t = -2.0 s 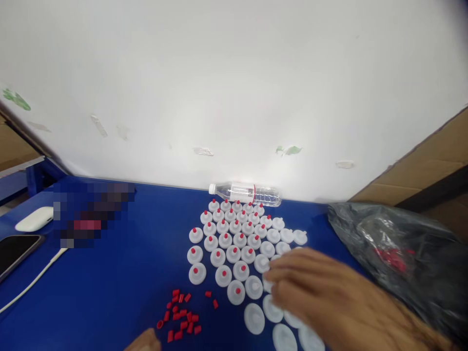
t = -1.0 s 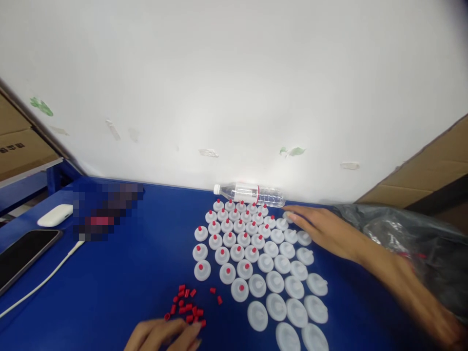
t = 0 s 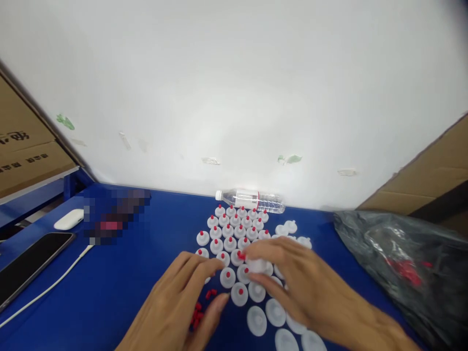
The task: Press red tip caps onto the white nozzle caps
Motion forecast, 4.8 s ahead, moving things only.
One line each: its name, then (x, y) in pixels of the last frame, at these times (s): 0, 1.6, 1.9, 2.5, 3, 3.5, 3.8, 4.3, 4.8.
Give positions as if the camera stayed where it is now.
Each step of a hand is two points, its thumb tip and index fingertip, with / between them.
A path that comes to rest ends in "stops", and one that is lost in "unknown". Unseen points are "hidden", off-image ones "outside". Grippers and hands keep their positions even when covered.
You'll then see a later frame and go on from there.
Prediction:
white nozzle cap: (256, 264) (269, 226) (269, 227) (268, 228) (266, 230) hidden hidden hidden hidden
white nozzle cap: (264, 236) (264, 236) (264, 236) (258, 256) (264, 242) (269, 231) (265, 234) stops
right hand: (254, 272)/(247, 259) (275, 232)/(265, 232) (273, 238)/(265, 237) (256, 266)/(247, 249) (231, 338)/(219, 329) (276, 235)/(264, 234) (277, 243)/(256, 233) (281, 244)/(259, 237) (278, 247)/(257, 240)

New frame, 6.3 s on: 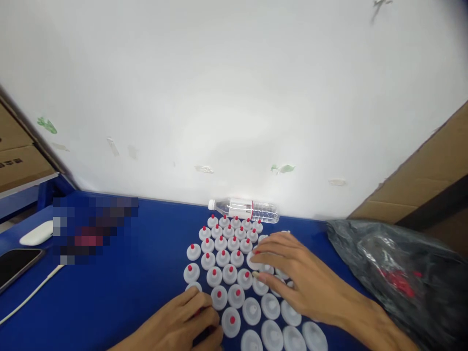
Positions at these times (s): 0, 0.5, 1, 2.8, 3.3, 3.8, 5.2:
white nozzle cap: (254, 260) (240, 337) hidden (249, 261) stops
white nozzle cap: (245, 279) (245, 279) (245, 279) hidden hidden (248, 296) (245, 276)
left hand: (226, 335)/(225, 333) (210, 329)/(212, 325) (204, 339)/(187, 349) (209, 329)/(211, 349) outside (188, 314)/(192, 347) (206, 326)/(230, 311)
right hand: (258, 279)/(251, 267) (232, 336)/(225, 328) (255, 299)/(238, 293) unknown

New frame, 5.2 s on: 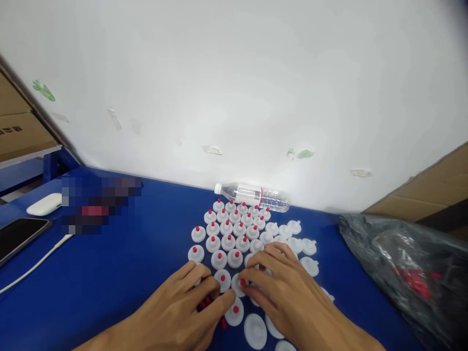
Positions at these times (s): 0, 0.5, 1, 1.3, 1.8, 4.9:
white nozzle cap: (240, 285) (234, 314) (234, 336) (257, 270) (243, 284) (241, 281)
white nozzle cap: (234, 311) (234, 311) (234, 311) (234, 311) (234, 311) (278, 270)
red tip cap: (242, 282) (226, 323) hidden hidden hidden hidden
left hand: (210, 307)/(235, 295) (221, 328)/(222, 317) (209, 317)/(208, 339) (201, 309)/(206, 336) (213, 309)/(216, 327) (215, 342)/outside
right hand: (246, 283)/(245, 288) (244, 309)/(225, 306) (241, 310)/(225, 314) (259, 274)/(245, 267) (244, 280)/(239, 287) (281, 266)/(270, 262)

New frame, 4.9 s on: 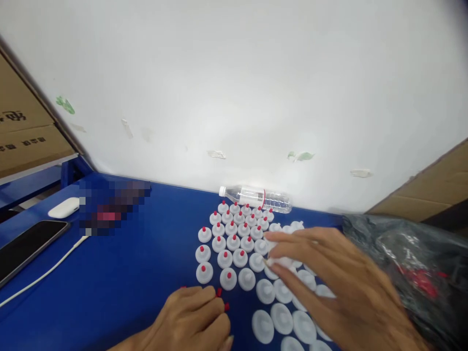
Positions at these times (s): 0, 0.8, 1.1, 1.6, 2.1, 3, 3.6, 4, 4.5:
white nozzle cap: (279, 261) (243, 305) stops
white nozzle cap: (205, 273) (204, 272) (204, 271) (235, 325) (282, 311) (240, 339) stops
white nozzle cap: (228, 279) (228, 279) (228, 279) (228, 279) (228, 279) (228, 278) (236, 305) (258, 257) (224, 275)
left hand: (224, 329)/(211, 340) (215, 291)/(227, 298) (210, 262)/(203, 269) (219, 314)/(220, 323) unknown
right hand: (282, 258)/(272, 254) (241, 298)/(248, 308) (245, 292)/(245, 298) (233, 322)/(226, 295) (274, 295)/(257, 284) (240, 302)/(248, 309) (233, 306)/(230, 293) (261, 269)/(243, 257) (228, 270)/(224, 277)

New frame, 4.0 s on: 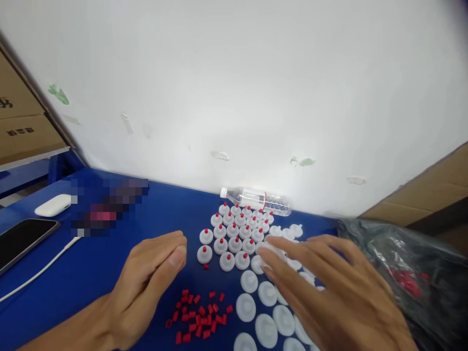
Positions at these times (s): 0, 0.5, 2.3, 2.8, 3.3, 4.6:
white nozzle cap: (269, 261) (232, 278) stops
white nozzle cap: (227, 261) (227, 261) (227, 261) (227, 261) (227, 261) (218, 305)
left hand: (185, 257)/(180, 292) (195, 284)/(214, 287) unknown
right hand: (274, 273)/(255, 261) (235, 273)/(231, 281) unknown

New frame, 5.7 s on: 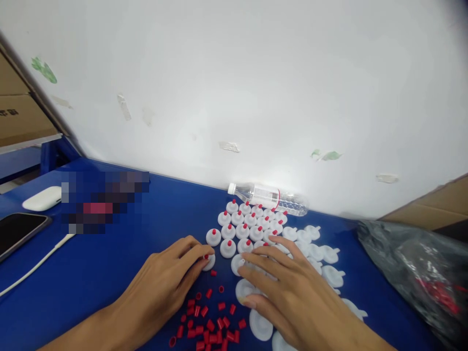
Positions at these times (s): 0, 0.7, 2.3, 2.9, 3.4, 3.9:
white nozzle cap: (208, 260) (226, 320) (224, 279) stops
white nozzle cap: (261, 249) (261, 249) (261, 250) (249, 274) (264, 262) (277, 252)
left hand: (205, 256)/(215, 256) (203, 300)/(203, 320) (199, 274)/(205, 291) (204, 308)/(218, 304) unknown
right hand: (244, 293)/(237, 274) (218, 313)/(222, 296) (272, 249)/(262, 243) (255, 295)/(232, 288) unknown

